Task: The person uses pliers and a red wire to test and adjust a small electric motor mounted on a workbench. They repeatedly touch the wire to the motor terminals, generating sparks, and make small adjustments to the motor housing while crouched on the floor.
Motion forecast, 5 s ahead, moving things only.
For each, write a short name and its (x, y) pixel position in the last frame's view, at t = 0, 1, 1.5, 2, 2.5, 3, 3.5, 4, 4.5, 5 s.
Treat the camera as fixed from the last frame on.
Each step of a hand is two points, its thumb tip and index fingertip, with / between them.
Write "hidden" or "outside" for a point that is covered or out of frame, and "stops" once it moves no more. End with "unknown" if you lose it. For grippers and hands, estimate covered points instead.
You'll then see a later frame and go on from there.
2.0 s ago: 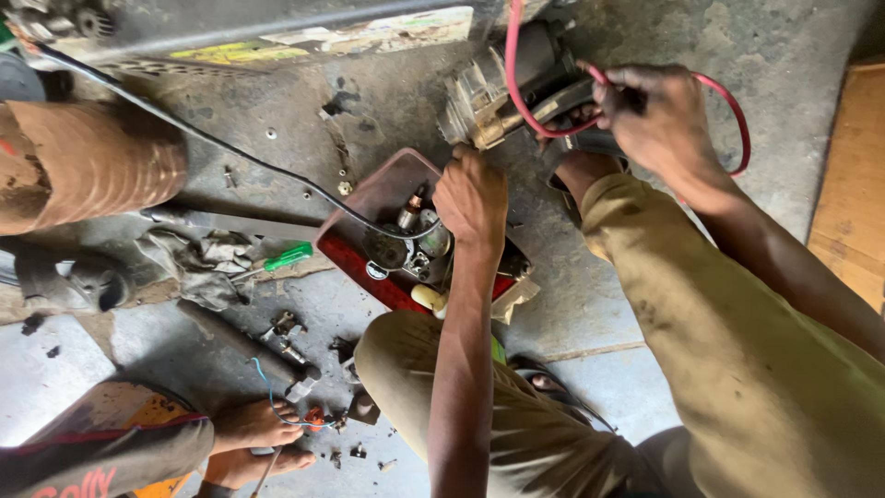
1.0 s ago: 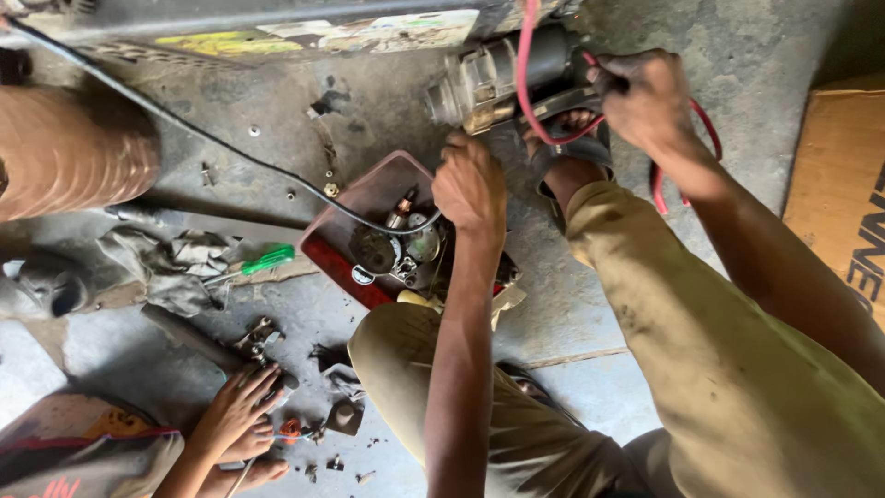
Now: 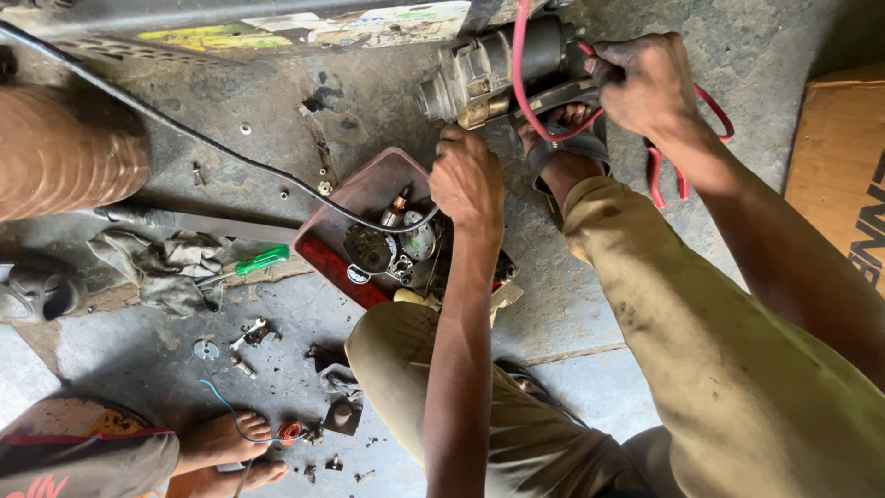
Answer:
right hand: (598, 61)/(596, 56) (601, 60)/(598, 58) (601, 59)/(601, 63) (604, 55)/(597, 54) (605, 58)/(598, 54) (598, 60)/(601, 56) (595, 59)/(601, 54) (595, 61)/(600, 60) (596, 59)/(603, 58) (591, 36)/(600, 39)

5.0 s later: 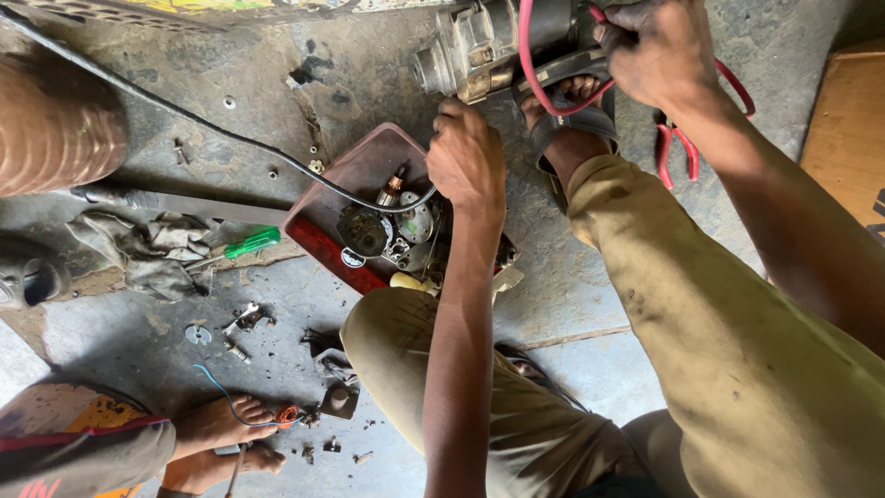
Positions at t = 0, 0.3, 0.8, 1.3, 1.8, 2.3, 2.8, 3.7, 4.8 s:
black cable: (221, 134) (222, 133) (221, 132) (221, 134) (218, 129) (212, 125) (208, 128) (203, 123) (189, 113)
left hand: (462, 122)/(449, 119) (463, 125)/(450, 122) (460, 122)/(451, 120) (464, 124)/(452, 122) (463, 124)/(447, 117) (451, 113)/(449, 120) (453, 138)/(443, 124) (458, 131)/(444, 124) (454, 130)/(444, 128)
right hand: (599, 4)/(608, 7) outside/(622, 25) outside/(614, 7) outside/(622, 1) (608, 32)/outside (643, 7)/(627, 13) (609, 11)/(614, 7) (602, 36)/(606, 25) (599, 21)/(602, 23)

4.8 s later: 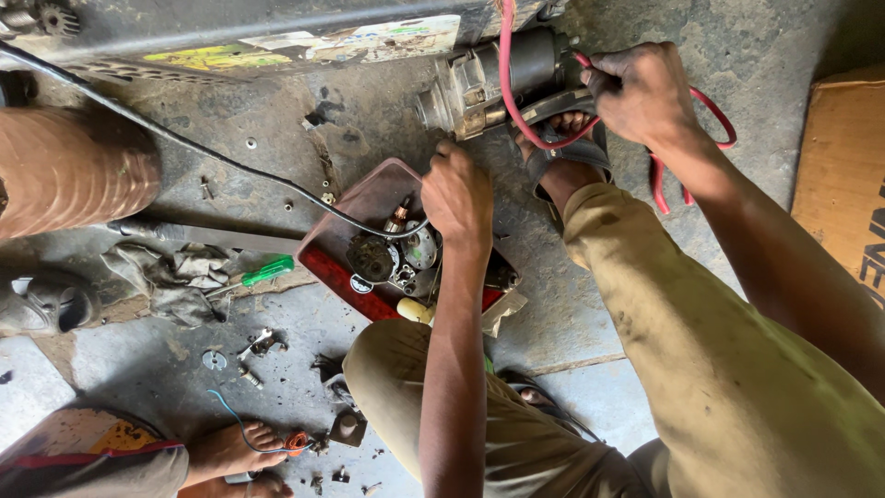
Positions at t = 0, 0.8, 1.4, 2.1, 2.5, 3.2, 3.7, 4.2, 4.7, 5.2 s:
right hand: (594, 60)/(597, 61) (585, 60)/(602, 59) (612, 88)/(596, 57) (594, 62)/(596, 63) (591, 72)/(589, 66) (593, 71)/(584, 60) (591, 63)/(593, 52) (590, 71)/(592, 73) (600, 64)/(597, 72) (592, 71)/(590, 69)

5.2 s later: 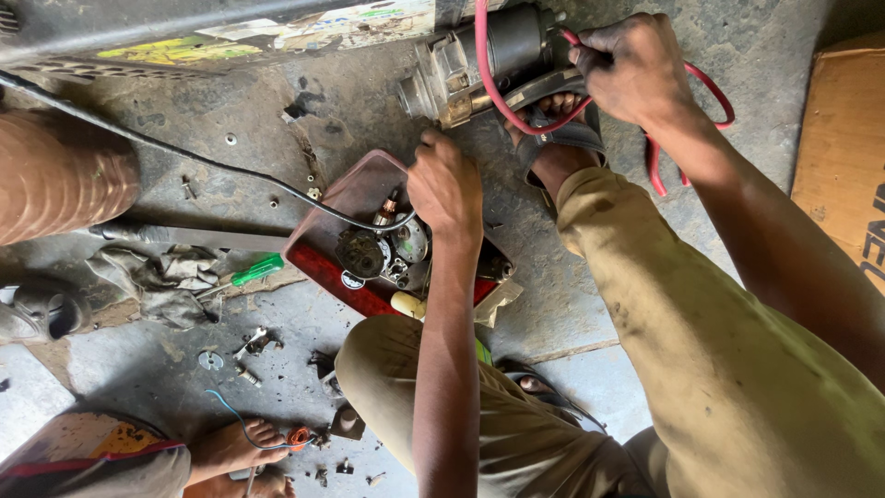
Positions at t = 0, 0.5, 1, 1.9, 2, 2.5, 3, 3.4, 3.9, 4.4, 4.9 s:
left hand: (441, 154)/(437, 153) (445, 154)/(436, 152) (444, 154)/(437, 151) (445, 152)/(437, 146) (445, 152)/(438, 148) (448, 151)/(441, 148) (447, 150)/(436, 147) (443, 150)/(435, 149) (440, 152)/(434, 152) (432, 138)/(431, 148) (439, 136)/(430, 147)
right hand: (585, 48)/(583, 45) (577, 45)/(584, 53) (580, 52)/(581, 47) (587, 43)/(583, 51) (587, 43)/(585, 47) (584, 46)/(587, 42) (585, 47)/(587, 45) (586, 49)/(586, 47) (578, 49)/(581, 46) (577, 63)/(581, 74) (579, 62)/(587, 55)

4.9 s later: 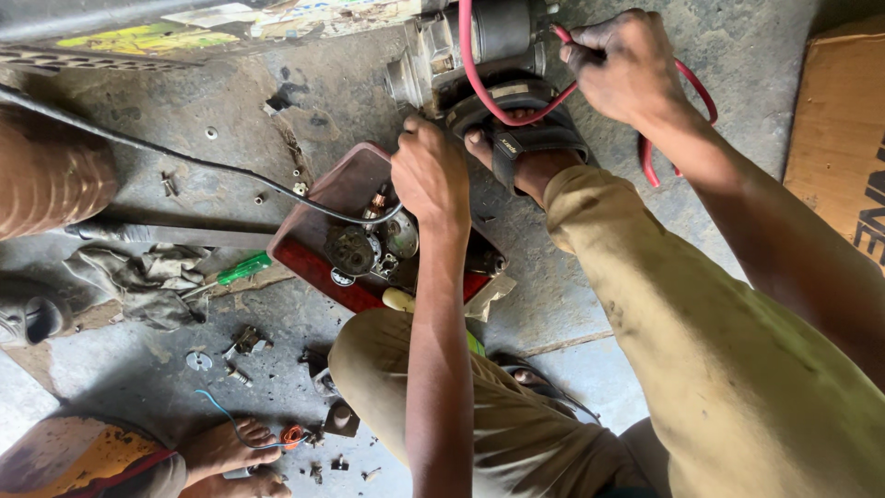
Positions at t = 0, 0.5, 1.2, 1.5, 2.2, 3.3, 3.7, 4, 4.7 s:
red wire: (514, 122) (512, 123) (516, 121) (517, 122) (575, 116) (559, 119) (557, 120) (563, 131) (531, 131)
left hand: (429, 127)/(421, 138) (431, 133)/(419, 140) (427, 131)/(419, 141) (429, 130)/(423, 141) (470, 96)/(415, 139) (475, 103)/(427, 146) (476, 105)/(427, 145) (453, 106)/(420, 134) (439, 125)/(429, 127)
right hand: (571, 50)/(579, 43) (565, 39)/(582, 46) (568, 43)/(585, 49) (564, 41)/(569, 36) (801, 59)/(792, 49) (717, 97)/(713, 81) (713, 105)/(711, 92) (783, 97)/(781, 74) (632, 75)/(625, 64)

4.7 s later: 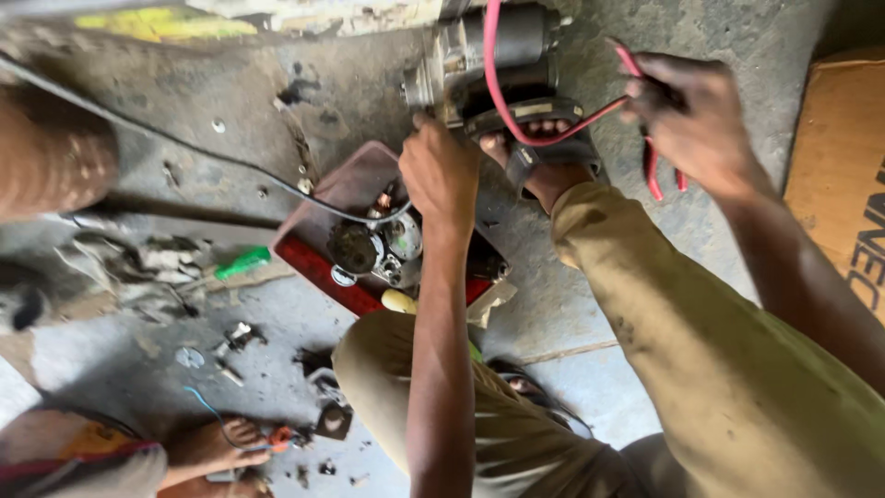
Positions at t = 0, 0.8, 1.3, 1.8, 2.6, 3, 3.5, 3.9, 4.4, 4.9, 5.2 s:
red wire: (534, 141) (522, 145) (524, 145) (522, 147) (516, 133) (523, 131) stops
black cable: (201, 148) (177, 152) (179, 149) (178, 149) (184, 153) (187, 149) (190, 151) stops
left hand: (444, 131)/(434, 132) (431, 144)/(427, 137) (428, 151)/(416, 135) (426, 157)/(411, 134) (431, 152)/(411, 129) (437, 149)/(414, 126) stops
right hand: (636, 91)/(629, 80) (579, 96)/(570, 84) (590, 83)/(577, 81) (583, 100)/(569, 83) (583, 70)/(574, 64) (586, 65)/(580, 58) (586, 64)/(582, 54) (590, 68)/(586, 55) (604, 80)/(592, 73) (617, 68)/(607, 68) (620, 68)/(603, 70)

